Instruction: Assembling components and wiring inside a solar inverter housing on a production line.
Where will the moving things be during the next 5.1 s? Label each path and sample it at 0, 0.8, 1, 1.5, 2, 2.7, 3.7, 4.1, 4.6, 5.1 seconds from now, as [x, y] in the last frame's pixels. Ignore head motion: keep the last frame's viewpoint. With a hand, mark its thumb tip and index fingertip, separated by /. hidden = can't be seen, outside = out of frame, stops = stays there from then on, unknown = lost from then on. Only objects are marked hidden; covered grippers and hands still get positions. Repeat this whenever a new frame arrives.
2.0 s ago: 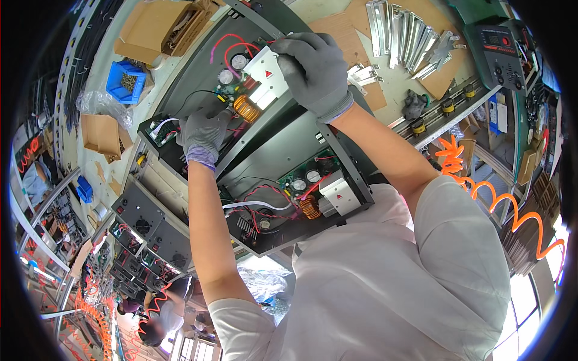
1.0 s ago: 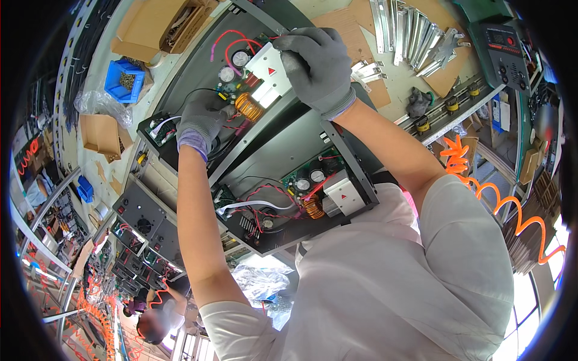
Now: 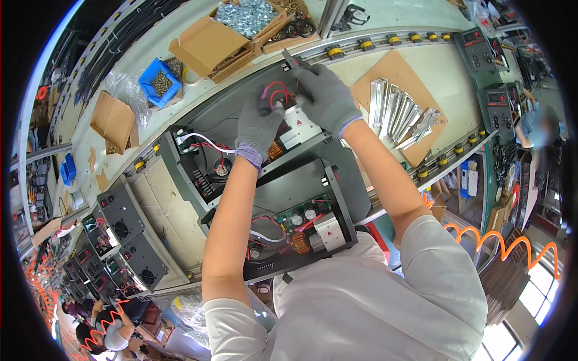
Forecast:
open black inverter housing: [248, 126] [244, 129] [246, 129] [246, 129] [246, 131] [249, 131] [254, 136] [258, 135] stops
red wires with pink terminals: [276, 90] [278, 119] [278, 114] [282, 113] [283, 109] [310, 128] stops
left hand: [280, 109]/[266, 95] [261, 109]/[264, 104] [273, 101]/[273, 102] [271, 102]/[267, 101] [278, 103]/[273, 103] [224, 96]/[215, 92] [230, 97]/[224, 91] [233, 97]/[226, 90] stops
right hand: [300, 96]/[296, 74] [272, 102]/[272, 100] [280, 93]/[278, 93] [283, 92]/[278, 91] [287, 93]/[281, 91] [286, 92]/[287, 92] [303, 97]/[307, 96] [306, 97]/[311, 97] [305, 93]/[309, 88] [306, 95]/[310, 88]

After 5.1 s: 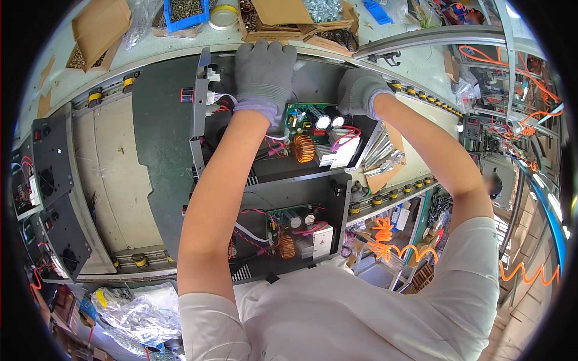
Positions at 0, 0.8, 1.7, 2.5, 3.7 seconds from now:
open black inverter housing: [284, 119] [267, 99] [273, 99] [272, 100] [268, 103]
red wires with pink terminals: [346, 136] [346, 136] [341, 69] [335, 81] [348, 59]
left hand: [286, 68]/[285, 55] [256, 52]/[242, 53] [340, 72]/[337, 68] [303, 76]/[305, 59] [355, 76]/[348, 70]
right hand: [349, 104]/[350, 99] [330, 90]/[331, 86] [357, 79]/[358, 75] [355, 75]/[357, 73] [344, 80]/[342, 78]

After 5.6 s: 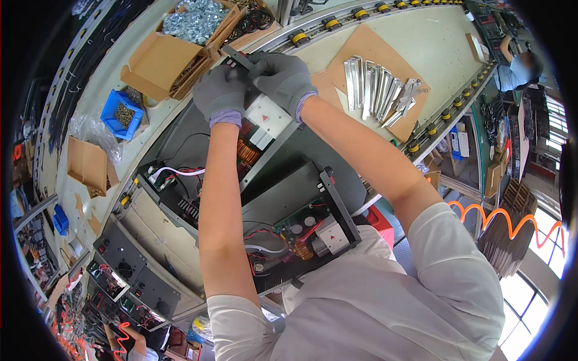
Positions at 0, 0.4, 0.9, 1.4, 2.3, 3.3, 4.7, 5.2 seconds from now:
open black inverter housing: [215, 144] [219, 138] [210, 134] [193, 159] [176, 180] [176, 180] [230, 111] [253, 112]
open black inverter housing: [287, 230] [287, 230] [276, 223] [260, 242] [235, 258] [235, 258] [292, 193] [315, 211]
dark green conveyor pallet: [256, 187] [256, 187] [247, 173] [233, 185] hidden hidden [241, 169] [254, 170]
long bent silver metal strip: hidden hidden hidden hidden hidden [340, 177] [309, 266] [225, 271]
long bent silver metal strip: hidden hidden hidden hidden hidden hidden [335, 197] [244, 228]
left hand: [235, 74]/[228, 74] [216, 134]/[196, 117] [240, 274]/[237, 270] unknown
right hand: [259, 80]/[256, 76] [271, 82]/[265, 77] [339, 160]/[355, 142] [312, 181]/[324, 171] [297, 142]/[305, 146] [344, 180]/[345, 176] [309, 271]/[301, 256] [227, 270]/[233, 271]

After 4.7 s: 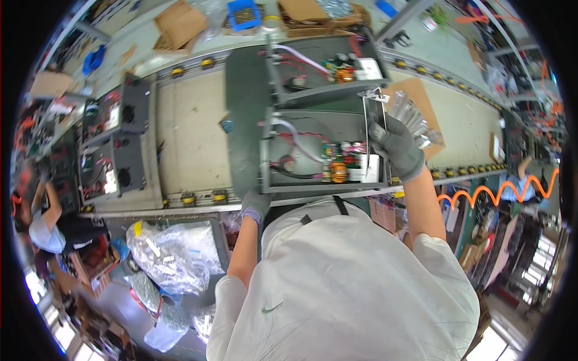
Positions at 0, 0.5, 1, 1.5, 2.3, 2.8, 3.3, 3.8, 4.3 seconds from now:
open black inverter housing: [323, 68] [349, 72] stops
open black inverter housing: [321, 152] [349, 151] stops
dark green conveyor pallet: [294, 113] [313, 111] stops
long bent silver metal strip: [367, 131] [255, 140] [244, 152] [223, 155] [218, 157] [247, 136] [313, 140] [341, 129] [343, 171]
long bent silver metal strip: [383, 126] [286, 132] [281, 118] [270, 122] [263, 109] [263, 119] stops
small silver bolt: hidden hidden hidden hidden hidden [279, 134] [330, 128] [367, 115] hidden
left hand: [264, 195]/[260, 196] [270, 161]/[274, 148] [252, 166]/[245, 165] [236, 165]/[229, 165] [236, 151]/[234, 149] [242, 143]/[266, 146] [299, 162]/[309, 172] [308, 161]/[306, 151] [275, 165]/[283, 159]
right hand: [371, 125]/[362, 125] [267, 132]/[264, 142] [269, 107]/[266, 119] [265, 116]/[276, 117] [256, 140]/[251, 130] [283, 141]/[279, 128] [334, 140]/[330, 122] [368, 128]/[353, 123] [298, 171]/[299, 169]

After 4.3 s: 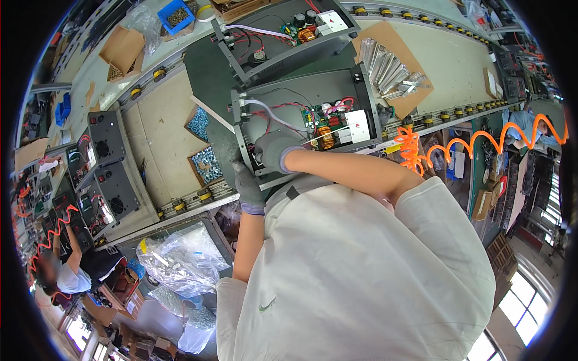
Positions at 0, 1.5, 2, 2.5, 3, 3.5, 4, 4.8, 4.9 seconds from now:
left hand: [234, 160]/[244, 148] [236, 159]/[247, 149] [238, 159]/[245, 150] [240, 161]/[240, 151] [238, 160]/[245, 150] [206, 142]/[204, 139] [206, 132]/[202, 129] [218, 170]/[214, 168] [218, 172]/[215, 172]
right hand: [259, 157]/[263, 153] [258, 155]/[263, 154] [261, 162]/[259, 158] [257, 161]/[255, 158] [259, 156]/[261, 155] [261, 160]/[254, 155] [262, 162]/[259, 156] [253, 150]/[248, 143] [253, 152]/[247, 144]

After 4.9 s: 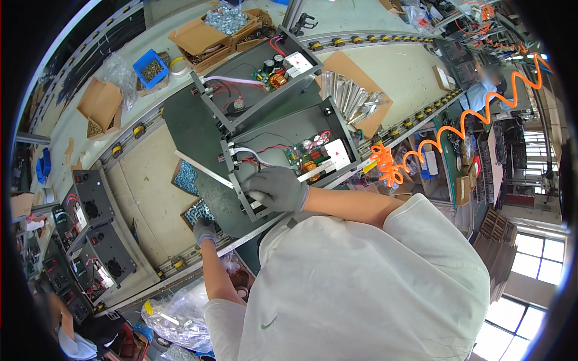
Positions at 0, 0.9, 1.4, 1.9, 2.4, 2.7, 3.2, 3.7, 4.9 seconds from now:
long bent silver metal strip: [204, 170] [204, 170] [202, 172] [228, 177] [260, 171] [263, 165] [242, 82] [273, 93] [274, 94]
small silver bolt: hidden hidden [269, 180] [253, 165] [261, 155] [265, 151] hidden hidden hidden
left hand: [210, 224]/[207, 224] [240, 196]/[227, 179] [198, 157]/[193, 163] [232, 193]/[248, 194] [271, 187]/[274, 182] [270, 186]/[282, 168] [238, 155]/[213, 148] [235, 159]/[213, 160] [235, 160]/[217, 160]
right hand: [252, 196]/[246, 189] [255, 201]/[241, 193] [272, 184]/[273, 171] [258, 169]/[255, 163] [262, 163]/[254, 163] [274, 155]/[259, 159] [238, 84]/[235, 83] [230, 127]/[229, 123] [229, 131]/[229, 124]

